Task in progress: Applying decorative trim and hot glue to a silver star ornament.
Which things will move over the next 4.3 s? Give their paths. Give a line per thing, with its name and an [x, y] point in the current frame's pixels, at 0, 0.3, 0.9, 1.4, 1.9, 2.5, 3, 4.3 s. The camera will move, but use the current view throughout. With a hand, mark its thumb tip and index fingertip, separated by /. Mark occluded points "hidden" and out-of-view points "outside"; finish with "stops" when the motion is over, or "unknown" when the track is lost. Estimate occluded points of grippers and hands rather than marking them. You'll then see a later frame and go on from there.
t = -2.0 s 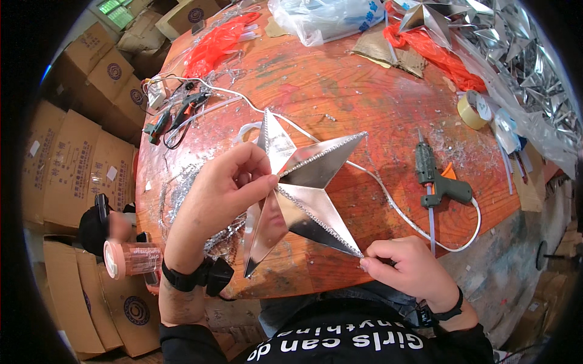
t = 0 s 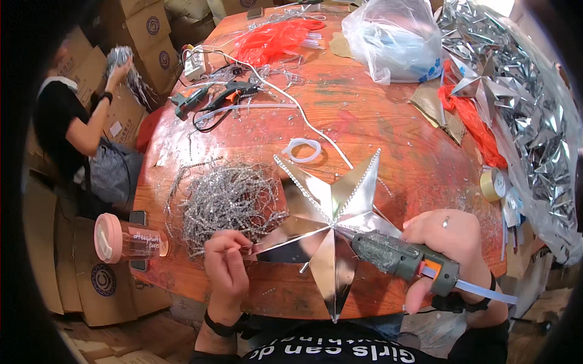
dark green hot glue gun with white cord: [403, 258] [402, 253] [400, 278] [397, 307] [413, 335] [455, 231] stops
silver beaded trim strand: hidden [369, 232] [372, 236] [375, 236] [379, 234] [379, 210] stops
silver beaded trim strand: hidden hidden hidden hidden hidden hidden [147, 177] [386, 274]
left hand: [232, 247]/[235, 247] [225, 257]/[228, 256] [229, 254]/[234, 255] [229, 252]/[234, 253] [246, 266]/[247, 267] [230, 210]/[227, 204] [121, 128]/[124, 124] [340, 262]/[343, 256]
right hand: [394, 309]/[419, 247] [392, 305]/[417, 246] [400, 330]/[421, 266] [395, 351]/[412, 293] [416, 331]/[421, 312] [460, 248]/[467, 225] [485, 249]/[492, 224] [413, 293]/[412, 290]

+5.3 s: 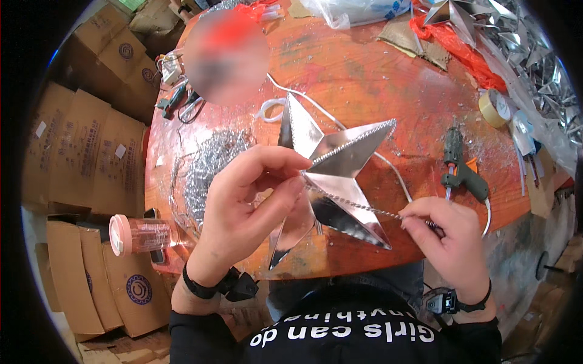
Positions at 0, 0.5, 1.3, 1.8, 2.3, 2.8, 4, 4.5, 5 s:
dark green hot glue gun with white cord: [457, 162] [457, 162] [457, 162] [457, 162] [457, 162] [457, 162] [417, 190] [374, 206] [384, 243]
silver beaded trim strand: [351, 144] [351, 144] [351, 144] [352, 144] [352, 144] [352, 144] [319, 140] stops
silver beaded trim strand: [353, 204] [367, 207] [350, 221] [350, 219] [348, 217] [346, 217] [334, 186] [319, 186] [347, 187]
left hand: [293, 186]/[301, 163] [300, 192]/[314, 176] [295, 175]/[295, 150] [299, 179]/[301, 147] [297, 179]/[301, 145] [296, 178]/[300, 144] [261, 229]/[240, 210] stops
right hand: [406, 225]/[411, 217] [417, 221]/[424, 213] [394, 279]/[398, 274] [398, 275]/[403, 273] [395, 262]/[400, 264] [392, 259]/[396, 261] [411, 224]/[415, 180] [365, 255]/[390, 196] [379, 295]/[398, 223]

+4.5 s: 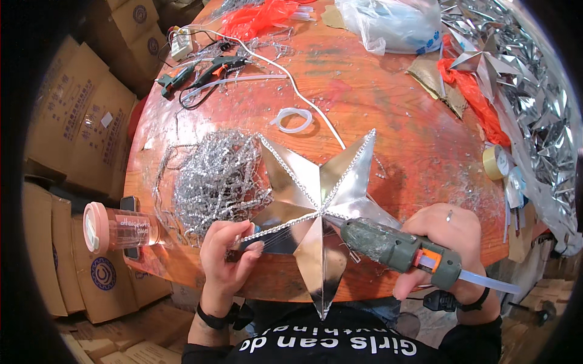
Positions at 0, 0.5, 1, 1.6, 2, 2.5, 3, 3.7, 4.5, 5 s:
dark green hot glue gun with white cord: [399, 250] [401, 283] [398, 316] [439, 311] [454, 207] [452, 212] stops
silver beaded trim strand: [349, 169] [349, 169] [349, 169] [349, 170] [349, 170] [349, 170] [349, 170] [353, 169] [319, 167] [306, 156]
silver beaded trim strand: [339, 217] [368, 224] [373, 224] [375, 222] [375, 222] [375, 222] [375, 222] [377, 226] [370, 199] [365, 188]
silver beaded trim strand: hidden hidden hidden hidden hidden outside [342, 292] [334, 283] [355, 276] [360, 266]
left hand: [260, 245]/[245, 223] [259, 243]/[245, 222] [260, 242]/[246, 220] [265, 329]/[257, 319] [270, 302]/[264, 295] outside [292, 299]/[287, 291] [313, 220]/[308, 213] [300, 232]/[289, 223] [311, 216]/[305, 205]
right hand: [380, 292]/[412, 241] [385, 327]/[412, 265] [388, 350]/[414, 297] [435, 328]/[443, 288] [462, 226]/[472, 205] outside/[305, 350] [390, 297]/[389, 294] [355, 356]/[358, 344] [390, 349]/[385, 341] [401, 318]/[400, 318]

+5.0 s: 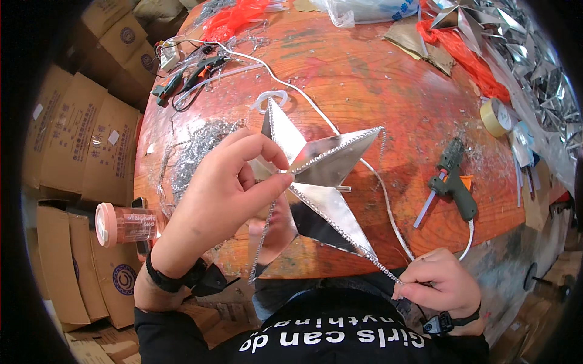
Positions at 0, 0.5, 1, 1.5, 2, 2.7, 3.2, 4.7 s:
silver beaded trim strand: [342, 233] [338, 232] [335, 231] [333, 228] [332, 226] [336, 220] stops
right hand: [400, 294]/[399, 294] [392, 284]/[394, 287] [384, 279]/[399, 283] [380, 280]/[382, 258] [369, 273]/[376, 265] [380, 261]/[389, 260] [385, 256]/[383, 260] [391, 283]/[384, 245]

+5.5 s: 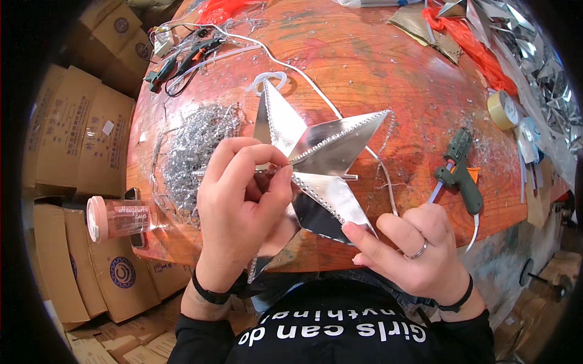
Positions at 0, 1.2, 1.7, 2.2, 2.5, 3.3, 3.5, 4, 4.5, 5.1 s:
silver star ornament with beaded trim: [291, 170] [280, 171] [295, 174] [343, 1] [373, 9] stops
plain silver star ornament: hidden outside outside outside outside outside hidden [239, 177] [251, 154] [280, 152]
silver beaded trim strand: [271, 116] [264, 121] [280, 123] [371, 6] [406, 24] stops
silver beaded trim strand: [341, 135] [332, 137] [328, 154] [346, 40] [377, 45] stops
silver beaded trim strand: [326, 206] [334, 217] [347, 214] [305, 17] [338, 21] stops
left hand: [280, 172]/[276, 161] [95, 145]/[114, 166] [149, 119]/[150, 106] [146, 127]/[133, 121] [156, 127]/[140, 122] [202, 164]/[201, 152] [226, 232]/[239, 202] [217, 187]/[191, 102] [279, 216]/[264, 151] [277, 196]/[272, 153]

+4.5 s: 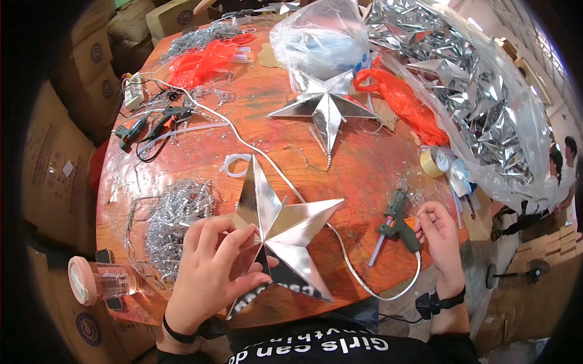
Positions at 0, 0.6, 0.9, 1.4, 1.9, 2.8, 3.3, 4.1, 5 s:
plain silver star ornament: [262, 242] [278, 238] [277, 238] [279, 237] [276, 241] [260, 239] stops
dark green hot glue gun with white cord: [397, 220] [397, 220] [397, 220] [397, 220] [397, 220] [396, 218] [407, 214] [302, 252] [319, 301]
left hand: [264, 279]/[249, 230] [260, 264]/[256, 232] [238, 256]/[241, 235] [235, 249]/[234, 230] [232, 247]/[225, 218] [237, 274]/[221, 240] [237, 274]/[218, 240] stops
right hand: [423, 212]/[420, 217] [442, 206]/[442, 204] [448, 210]/[444, 207] [443, 209]/[442, 214] [429, 213]/[433, 214] [397, 242]/[410, 212] [402, 247]/[401, 210] [334, 298]/[343, 245] [346, 335]/[353, 289]

